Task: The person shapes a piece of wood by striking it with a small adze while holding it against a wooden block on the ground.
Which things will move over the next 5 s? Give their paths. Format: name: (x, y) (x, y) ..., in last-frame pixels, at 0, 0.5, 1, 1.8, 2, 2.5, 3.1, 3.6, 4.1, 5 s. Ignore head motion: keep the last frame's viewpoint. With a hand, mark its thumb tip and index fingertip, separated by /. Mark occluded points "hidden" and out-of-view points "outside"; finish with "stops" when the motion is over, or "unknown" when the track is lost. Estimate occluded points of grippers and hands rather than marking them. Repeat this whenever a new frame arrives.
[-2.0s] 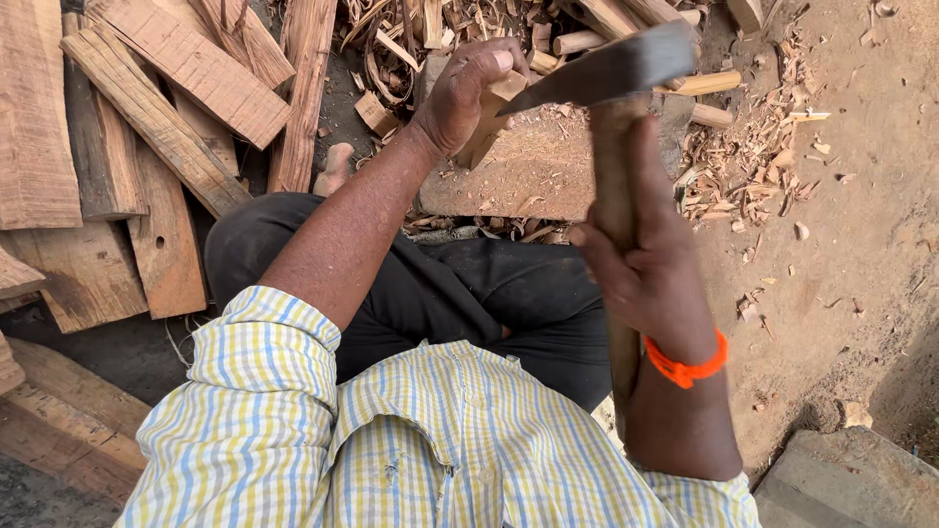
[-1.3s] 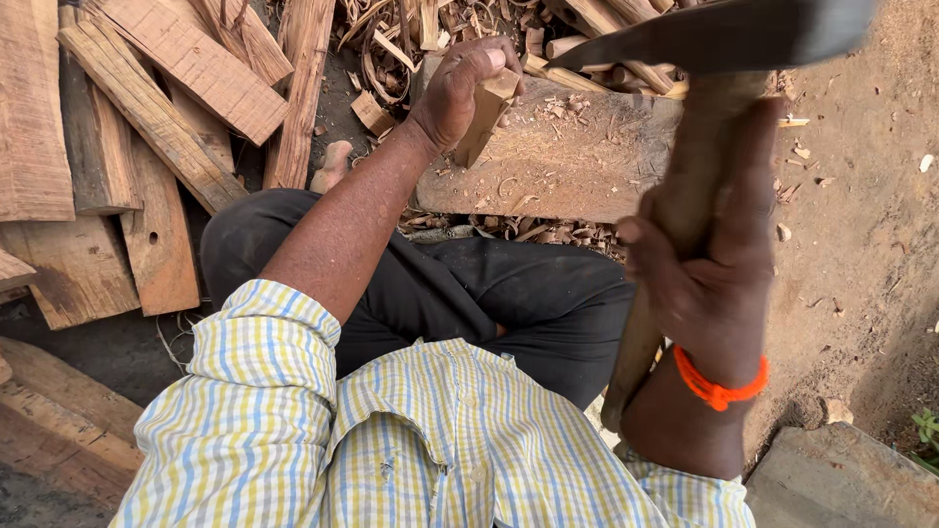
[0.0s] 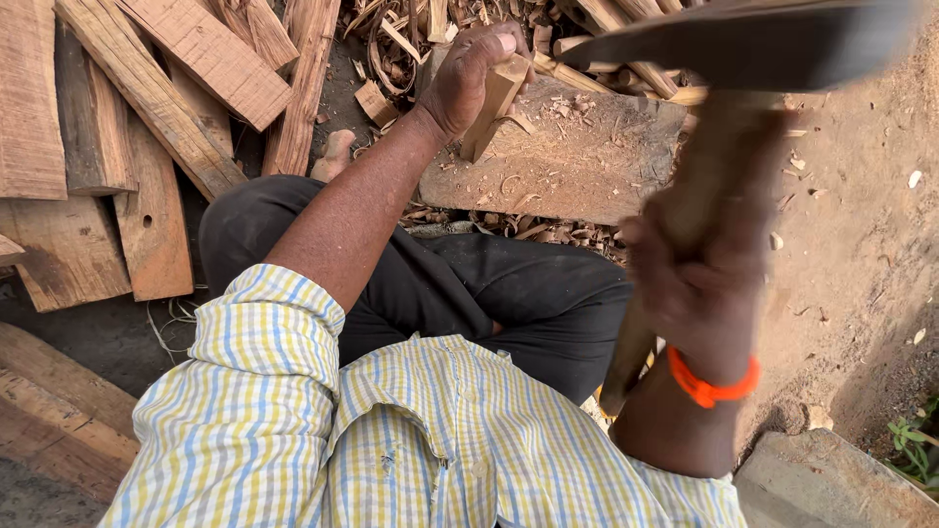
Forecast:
small adze with wooden handle: (712, 176) (702, 171) (652, 169) (568, 212) (562, 221) (576, 232) (576, 232) (568, 245) (577, 242) (659, 172)
short squared piece of wood: (493, 107) (493, 103) (492, 100) (491, 101) (472, 101) (473, 92) (517, 75) (436, 95) (441, 133) (479, 100)
left hand: (499, 47)/(518, 71) (494, 41)/(514, 55) (491, 35)/(516, 55) (497, 32)/(520, 52) (490, 16)/(505, 40) outside/(480, 51) outside/(548, 25) outside/(451, 24) (480, 60)/(463, 47) (488, 34)/(507, 53)
right hand: (641, 235)/(771, 145) (638, 219)/(778, 132) (600, 217)/(692, 129) (542, 243)/(584, 166) (540, 243)/(589, 176) (659, 188)/(661, 194) (633, 186)/(647, 195) (550, 254)/(591, 210) (563, 276)/(598, 199) (597, 231)/(702, 132)

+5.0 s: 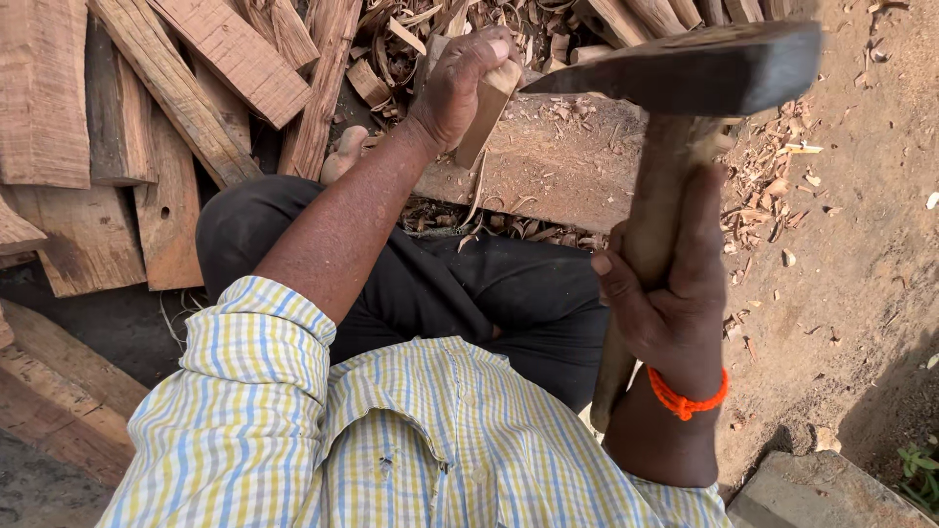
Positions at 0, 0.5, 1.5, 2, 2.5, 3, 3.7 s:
small adze with wooden handle: (660, 198) (664, 189) (627, 182) (580, 189) (562, 199) (553, 207) (597, 188)
left hand: (496, 50)/(516, 68) (507, 61)/(518, 85) (509, 55)/(523, 75) (512, 52)/(512, 79) (505, 48)/(519, 71) (503, 47)/(526, 57) (487, 30)/(506, 47)
right hand: (596, 254)/(704, 163) (610, 246)/(716, 146) (588, 233)/(667, 124) (579, 232)/(651, 132) (601, 234)/(701, 139) (546, 237)/(584, 148) (568, 251)/(611, 160)

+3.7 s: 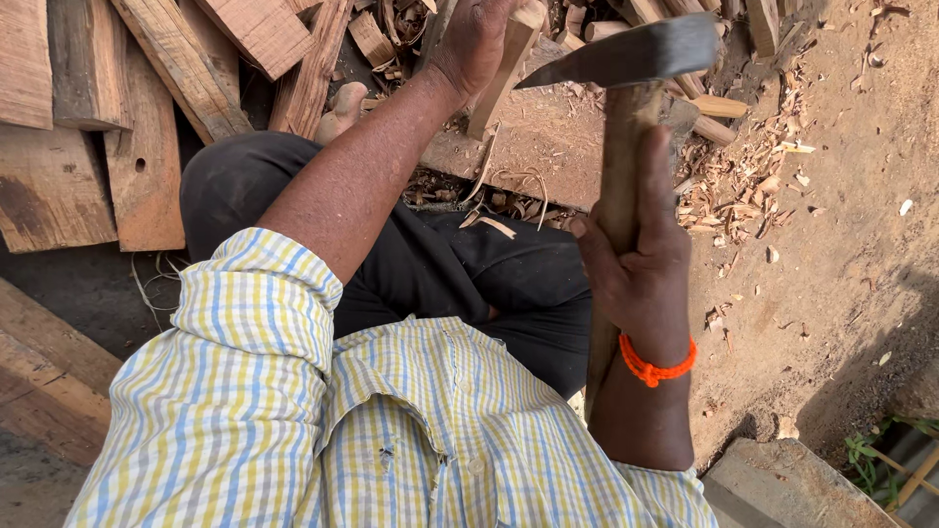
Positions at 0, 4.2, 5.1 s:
small adze with wooden handle: (622, 169) (593, 179) (565, 195)
right hand: (585, 234)/(645, 139) (568, 228)/(621, 159) (545, 237)/(574, 175)

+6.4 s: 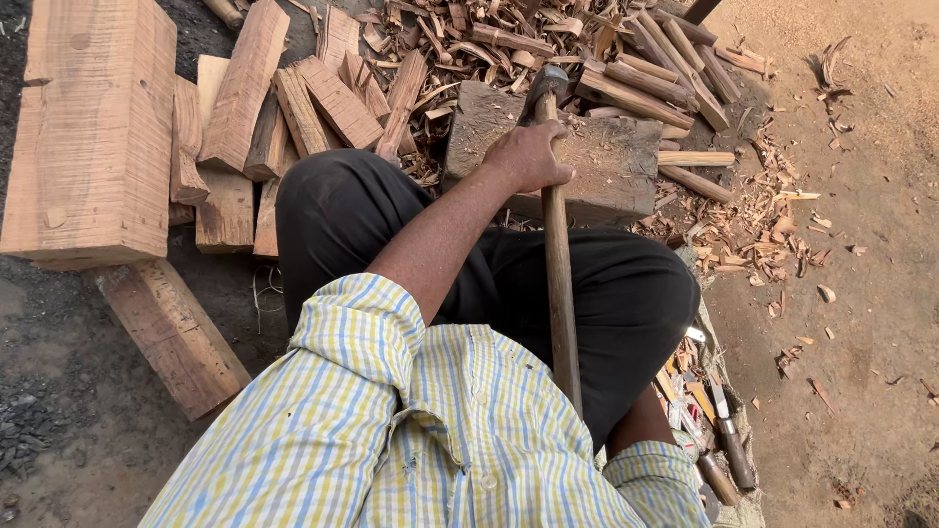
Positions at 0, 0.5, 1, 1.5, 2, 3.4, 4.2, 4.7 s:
small adze with wooden handle: (555, 220) (558, 218) (551, 197) (548, 165) (560, 101) (681, 1) (610, 50) (595, 65)
left hand: (565, 183)/(559, 136) (573, 185)/(564, 135) (564, 190)/(561, 147) (494, 40)/(512, 55) (504, 57)/(518, 70) (503, 65)/(518, 78) (503, 67)/(515, 86) (503, 59)/(516, 74)
right hand: (678, 269)/(669, 262) (673, 255)/(673, 248) (534, 258)/(562, 192) (538, 193)/(559, 131) (560, 143)/(594, 67) (621, 87)/outside (590, 111)/(631, 15) (584, 117)/(616, 27)

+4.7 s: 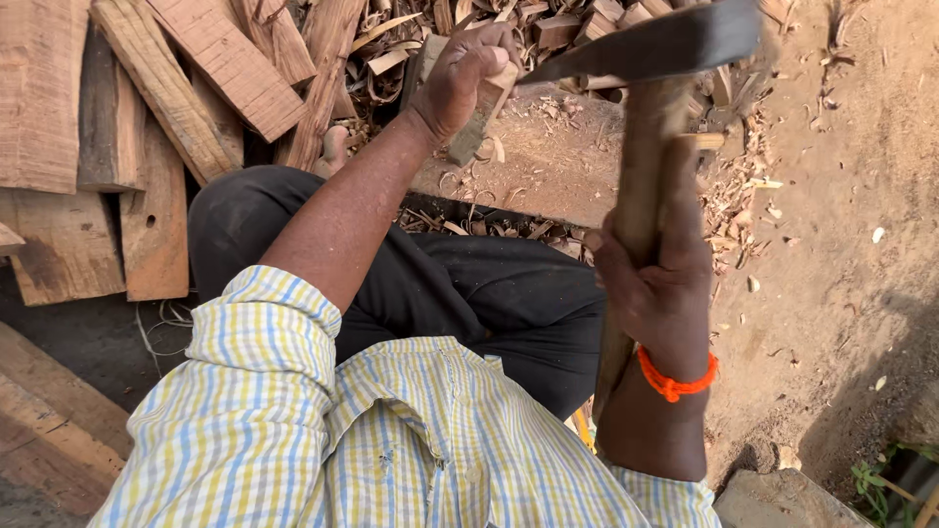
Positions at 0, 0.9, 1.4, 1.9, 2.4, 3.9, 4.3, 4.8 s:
small adze with wooden handle: (643, 183) (561, 191) (542, 207) (535, 212) (521, 218) (559, 195) (538, 211) (514, 225)
left hand: (496, 58)/(510, 75) (492, 60)/(503, 72) (489, 61)/(505, 76) (479, 52)/(500, 64) (469, 46)/(491, 58) (481, 47)/(492, 68) (485, 51)/(496, 56) (476, 46)/(486, 53)
right hand: (609, 243)/(691, 150) (551, 243)/(593, 149) (533, 247)/(570, 158) (519, 252)/(550, 163) (520, 242)/(556, 159) (552, 232)/(605, 137) (543, 238)/(601, 152) (512, 250)/(541, 162)

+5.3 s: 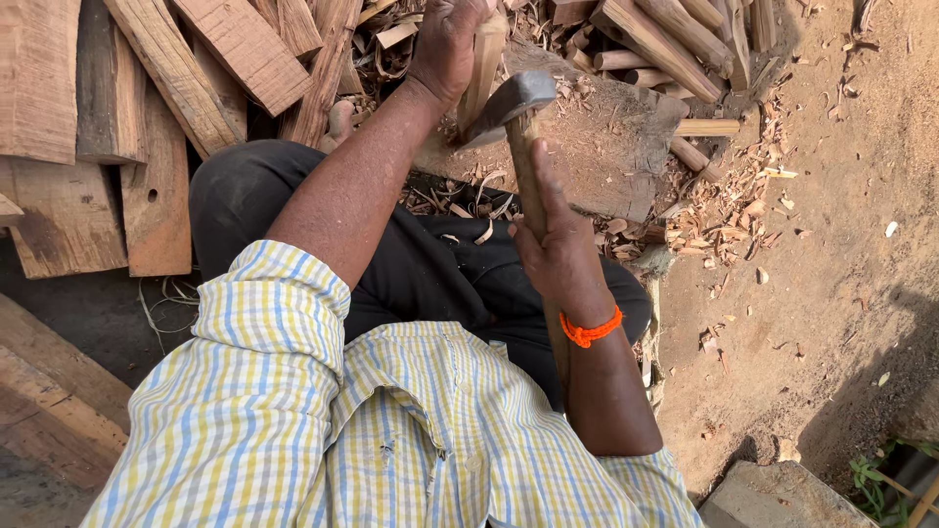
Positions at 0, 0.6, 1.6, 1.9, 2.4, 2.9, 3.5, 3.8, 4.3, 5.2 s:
small adze with wooden handle: (531, 191) (542, 200) (587, 172) (726, 188) (768, 191) (768, 180) (590, 179) (724, 171) (698, 169) (572, 184)
short squared piece of wood: (481, 76) (480, 67) (495, 77) (494, 79) (498, 89) (496, 87) (499, 88) (495, 78) (494, 75) (504, 82)
left hand: (482, 5)/(485, 19) outside outside/(527, 19) (512, 8)/(527, 29) (514, 22)/(534, 37) (515, 20)/(535, 43) (514, 9)/(531, 31) (509, 4)/(527, 30) outside/(523, 23) (508, 2)/(530, 33)
right hand: (524, 218)/(564, 130) (521, 231)/(553, 150) (563, 206)/(631, 104) (625, 223)/(774, 149) (650, 223)/(823, 141) (658, 219)/(830, 129) (574, 212)/(662, 110) (632, 219)/(778, 130) (622, 216)/(750, 126) (555, 222)/(601, 126)

